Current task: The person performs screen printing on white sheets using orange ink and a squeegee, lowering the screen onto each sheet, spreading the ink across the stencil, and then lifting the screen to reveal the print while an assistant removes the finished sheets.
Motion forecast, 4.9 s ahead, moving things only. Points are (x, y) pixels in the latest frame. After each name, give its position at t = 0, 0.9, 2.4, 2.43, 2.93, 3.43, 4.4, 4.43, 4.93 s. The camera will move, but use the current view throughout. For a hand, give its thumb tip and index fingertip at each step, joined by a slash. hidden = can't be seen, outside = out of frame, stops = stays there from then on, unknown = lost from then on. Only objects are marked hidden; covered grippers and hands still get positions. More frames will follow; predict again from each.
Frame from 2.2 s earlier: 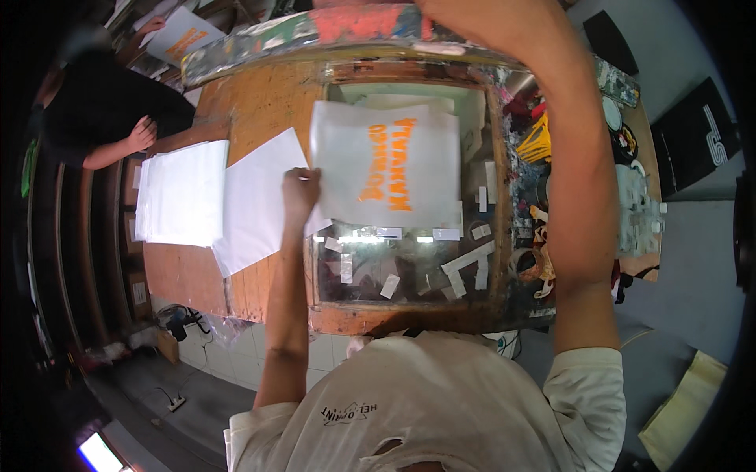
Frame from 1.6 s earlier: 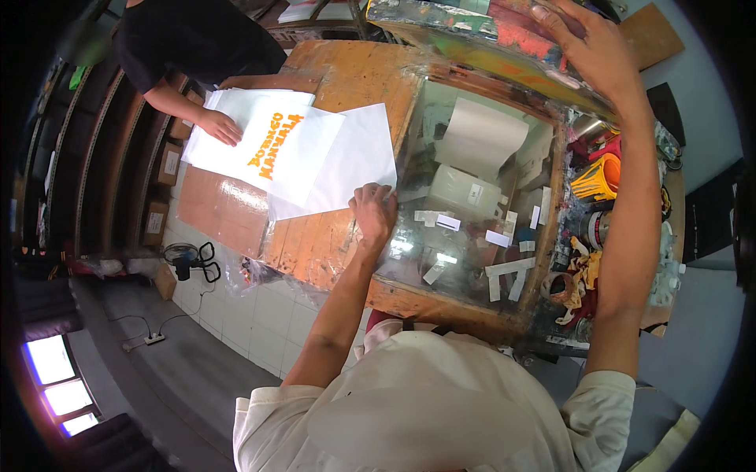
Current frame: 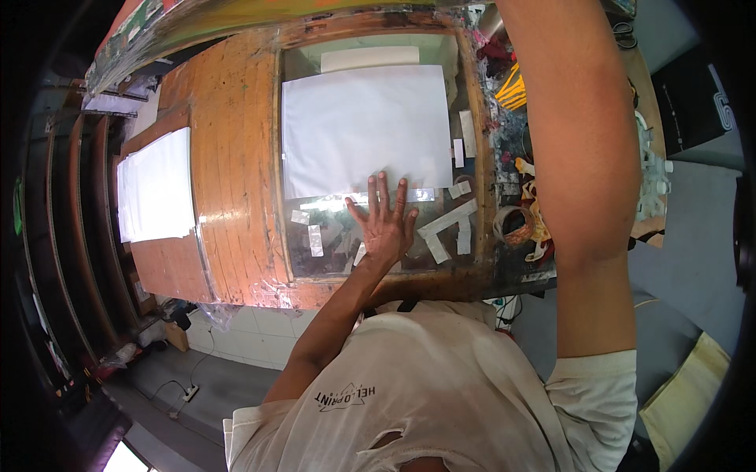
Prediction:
screen printing frame with orange ink: (266, 17) (270, 13) (369, 118) (368, 120) (370, 115) (364, 117) (335, 118) (333, 113) (247, 21)
wooden squeegee: hidden hidden (374, 181) (376, 179) (374, 131) (376, 43) (344, 173) (338, 157) (304, 32)
right hand: outside outside (385, 179)/(361, 149) (386, 181)/(362, 151) (382, 131)/(353, 102) (381, 48)/(364, 20) (341, 181)/(328, 129) (332, 167)/(323, 111) outside

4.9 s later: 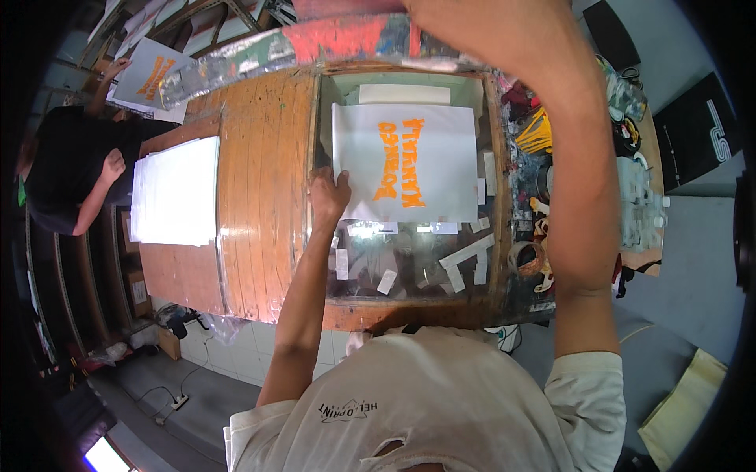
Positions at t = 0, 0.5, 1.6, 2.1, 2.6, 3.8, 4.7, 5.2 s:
screen printing frame with orange ink: (354, 50) (342, 28) (391, 48) (387, 46) (372, 40) (348, 56) (360, 34) (362, 39)
wooden squeegee: (395, 72) outside outside outside outside outside outside outside
white sheet with orange print: (404, 163) (193, 181) (87, 156) stops
bunch of blank white sheets: (175, 192) (175, 192) (178, 192) (236, 183) (234, 185) (183, 232) (151, 190) (249, 228)
left hand: (343, 175)/(330, 175) (249, 209)/(230, 204) (222, 197)/(204, 190) (280, 200)/(259, 191) (200, 201)/(171, 204) (127, 240)/(121, 224) (76, 219)/(77, 203) (206, 258)/(198, 258)
right hand: outside/(430, 5) outside outside outside outside outside outside outside

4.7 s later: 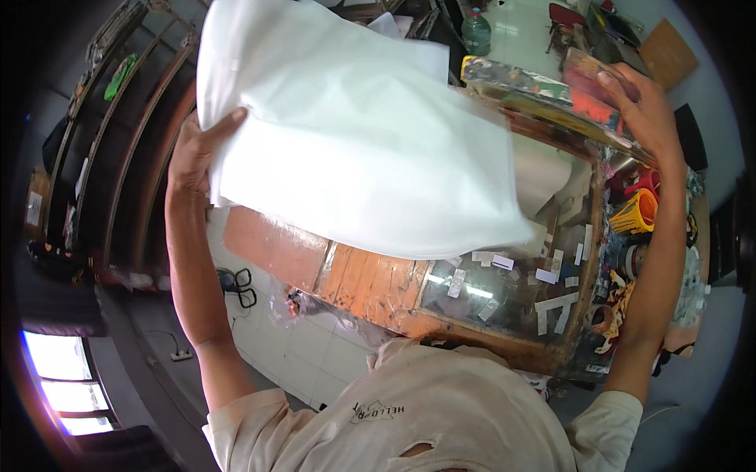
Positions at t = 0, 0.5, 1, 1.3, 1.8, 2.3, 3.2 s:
wooden squeegee: (598, 78) (601, 86) (604, 79) (607, 79) (618, 87) (617, 89) hidden
bunch of blank white sheets: (360, 136) (362, 226) (310, 157) (347, 132) (376, 185) (415, 184) (397, 187)
white sheet with orange print: hidden hidden hidden hidden (389, 188) (428, 187) (432, 188)
left hand: (246, 113)/(239, 106) (309, 237)/(296, 234) (287, 117)/(281, 110) (288, 52)/(287, 56) (305, 171)/(280, 166) (461, 230)/(446, 206) (463, 215)/(460, 207)
right hand: (603, 74)/(610, 72) (604, 83)/(612, 80) (607, 78)/(615, 76) (609, 78)/(616, 75) (618, 87)/(625, 86) (617, 85)/(627, 80) (601, 71)/(615, 89)

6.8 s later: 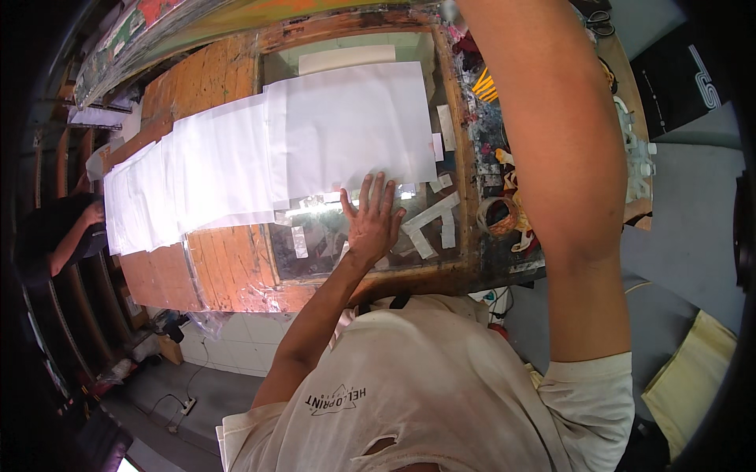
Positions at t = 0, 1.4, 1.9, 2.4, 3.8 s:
screen printing frame with orange ink: (248, 21) (346, 118) (347, 113) (344, 114) (223, 28)
wooden squeegee: hidden (355, 174) (356, 138) (349, 39) outside
left hand: (401, 212)/(391, 183) (313, 216)/(331, 214) (318, 220)/(335, 222) (320, 228)/(333, 235) (307, 142)/(298, 145)

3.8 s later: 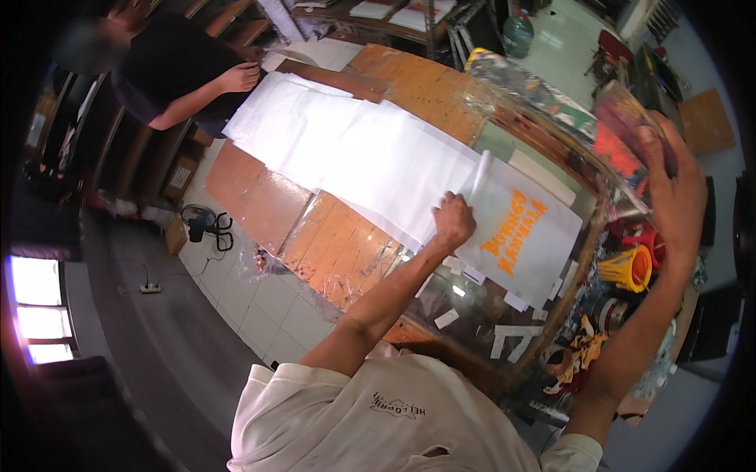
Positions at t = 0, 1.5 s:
screen printing frame with orange ink: (555, 124) (574, 144)
wooden squeegee: (635, 125) (668, 141)
white sheet with orange print: (517, 230) (292, 94)
left hand: (472, 212)/(462, 208) (405, 200)/(406, 199)
right hand: (644, 124)/(652, 112) (673, 142)/(674, 129)

